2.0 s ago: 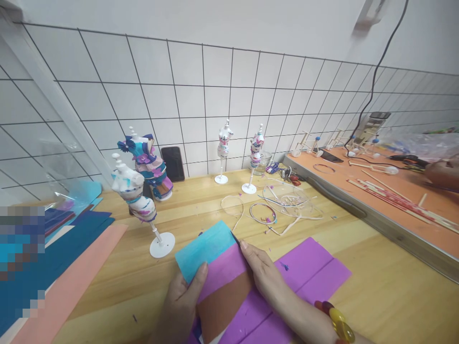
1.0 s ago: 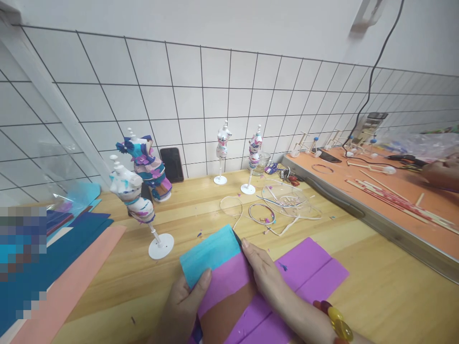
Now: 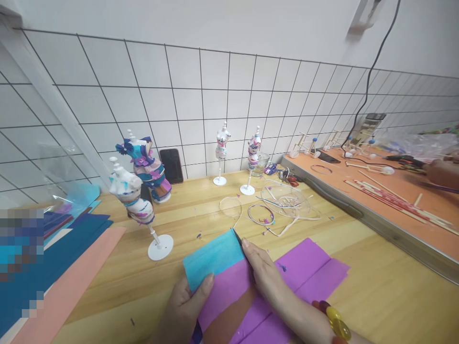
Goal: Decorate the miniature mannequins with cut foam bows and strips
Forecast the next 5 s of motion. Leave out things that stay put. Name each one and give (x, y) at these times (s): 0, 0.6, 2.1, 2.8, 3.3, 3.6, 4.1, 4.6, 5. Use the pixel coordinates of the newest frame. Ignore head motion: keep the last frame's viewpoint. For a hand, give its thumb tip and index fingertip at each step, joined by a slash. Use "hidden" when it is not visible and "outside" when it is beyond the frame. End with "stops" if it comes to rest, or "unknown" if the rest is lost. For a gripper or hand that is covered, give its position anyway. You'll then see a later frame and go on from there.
multicolored striped sheet: (224, 296) (225, 296) (213, 271) (201, 260) (196, 262) (193, 260) (192, 260) (197, 260) (197, 259)
black thread snips: (240, 244) (240, 243) (253, 239) (247, 246) (244, 253) (244, 251) (245, 246) (248, 242) (256, 235)
left hand: (216, 271)/(222, 262) (218, 273)/(223, 265) (206, 261)/(216, 248) (202, 260)/(203, 239) (190, 252)/(187, 235) (189, 250)/(180, 233) (187, 249)/(181, 234) (199, 260)/(194, 244) (196, 257)/(187, 238)
right hand: (240, 238)/(224, 245) (241, 238)/(228, 256) (240, 234)/(237, 250) (228, 256)/(233, 259) (227, 265)/(231, 265) (225, 263)/(229, 261) (227, 259)/(230, 255) (230, 253)/(231, 250) (239, 234)/(236, 243)

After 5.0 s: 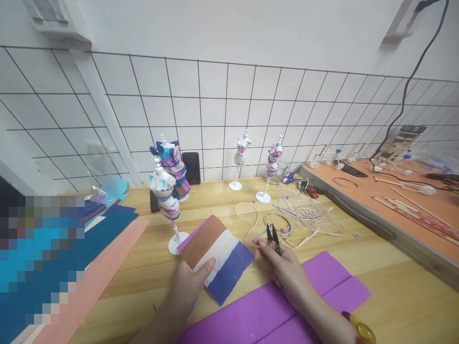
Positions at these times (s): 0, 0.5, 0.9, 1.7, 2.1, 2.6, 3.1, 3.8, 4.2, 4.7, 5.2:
multicolored striped sheet: (215, 258) (218, 261) (218, 267) (227, 274) (224, 272) (221, 269) (224, 271) stops
black thread snips: (274, 242) (269, 245) (262, 253) (270, 247) (269, 248) (252, 256) (250, 254) (250, 253) stops
left hand: (216, 255)/(205, 237) (221, 262)/(217, 248) (217, 256)/(211, 238) (224, 267)/(221, 244) (223, 266)/(222, 247) (218, 257)/(215, 236) (222, 259)/(220, 240) (224, 261)/(224, 244) stops
right hand: (258, 239)/(253, 248) (252, 249)/(248, 248) (243, 268)/(244, 263) (256, 246)/(249, 253) (257, 246)/(250, 258) (252, 248)/(243, 264) (253, 251)/(237, 258) (252, 252)/(237, 255) (251, 251)/(237, 258) (251, 250)/(238, 259) (250, 249)/(241, 262)

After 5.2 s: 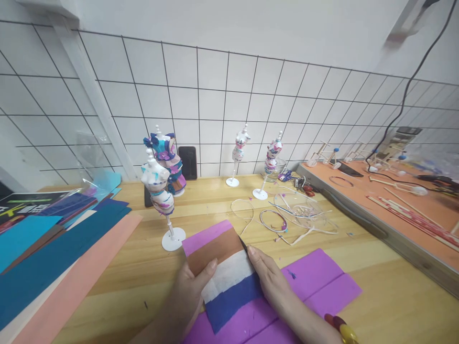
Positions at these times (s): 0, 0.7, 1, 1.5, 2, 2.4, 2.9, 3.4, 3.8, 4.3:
left hand: (220, 256)/(219, 240) (206, 246)/(209, 234) (205, 247)/(209, 235) (205, 247)/(210, 238) (207, 247)/(213, 240) (208, 249)/(213, 240) (207, 249)/(213, 242) (207, 261)/(207, 251) (207, 253)/(211, 245) (209, 250)/(214, 241)

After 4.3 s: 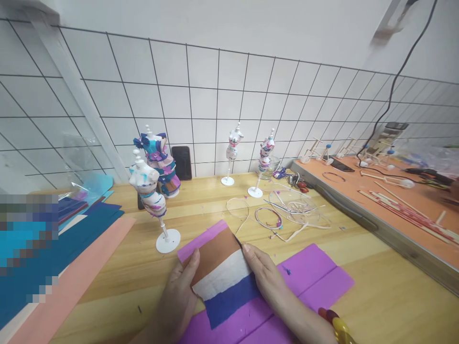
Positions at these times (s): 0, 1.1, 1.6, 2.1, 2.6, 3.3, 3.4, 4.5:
left hand: (202, 251)/(208, 241) (202, 260)/(202, 251) (207, 261)/(208, 251) (209, 289)/(205, 259) (207, 256)/(209, 248) (208, 260)/(208, 258) (208, 261)/(208, 259) (205, 290)/(205, 258)
right hand: (242, 244)/(231, 259) (245, 239)/(233, 252) (243, 243)/(228, 250) (244, 242)/(229, 251) (244, 242)/(228, 249) (243, 241)/(227, 251) (244, 242)/(228, 252) (243, 242)/(236, 259)

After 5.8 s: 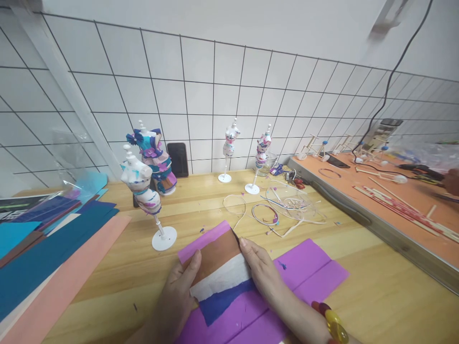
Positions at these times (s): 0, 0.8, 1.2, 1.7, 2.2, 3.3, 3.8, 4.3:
multicolored striped sheet: (218, 266) (214, 275) (214, 288) (233, 316) (224, 327) (198, 307) (211, 306) (231, 270)
black thread snips: (237, 240) (253, 237) (257, 245) (255, 250) (247, 272) (251, 255) (259, 260) (270, 239)
left hand: (199, 289)/(201, 255) (204, 251)/(213, 242) (207, 252)/(219, 245) (218, 321)/(235, 322) outside (199, 272)/(203, 275) (210, 268)/(228, 258) (236, 301)/(245, 283)
right hand: (239, 237)/(225, 249) (248, 231)/(239, 243) (240, 248)/(252, 267) (238, 262)/(229, 249) (230, 311)/(236, 305) (235, 270)/(232, 269) (233, 273)/(240, 279) (254, 228)/(259, 235)

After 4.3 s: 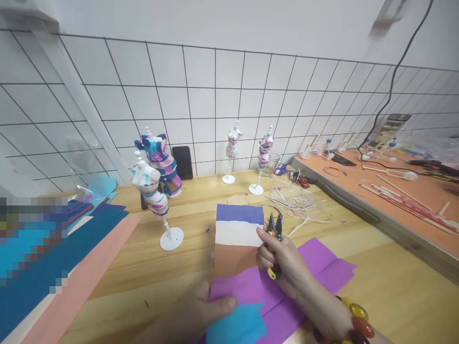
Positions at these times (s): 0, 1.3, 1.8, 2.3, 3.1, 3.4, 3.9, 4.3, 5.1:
multicolored striped sheet: (237, 268) (206, 264) (207, 265) (234, 290) (222, 284) stops
black thread snips: (275, 237) (248, 259) (253, 255) (265, 241) (251, 250) (243, 247) (241, 243) stops
left hand: (242, 296)/(251, 280) (194, 238)/(205, 230) (190, 236)/(194, 226) (226, 268)/(232, 238) (205, 245)/(205, 232) (207, 246)/(213, 237) (207, 246)/(219, 239) (206, 245)/(216, 236) (208, 245)/(213, 236)
right hand: (258, 227)/(264, 234) (235, 276)/(248, 277) (240, 274)/(242, 273) (246, 256)/(240, 247) (249, 237)/(232, 243) (245, 243)/(229, 242) (241, 241)/(226, 244) (239, 239)/(225, 246) (240, 238)/(236, 255)

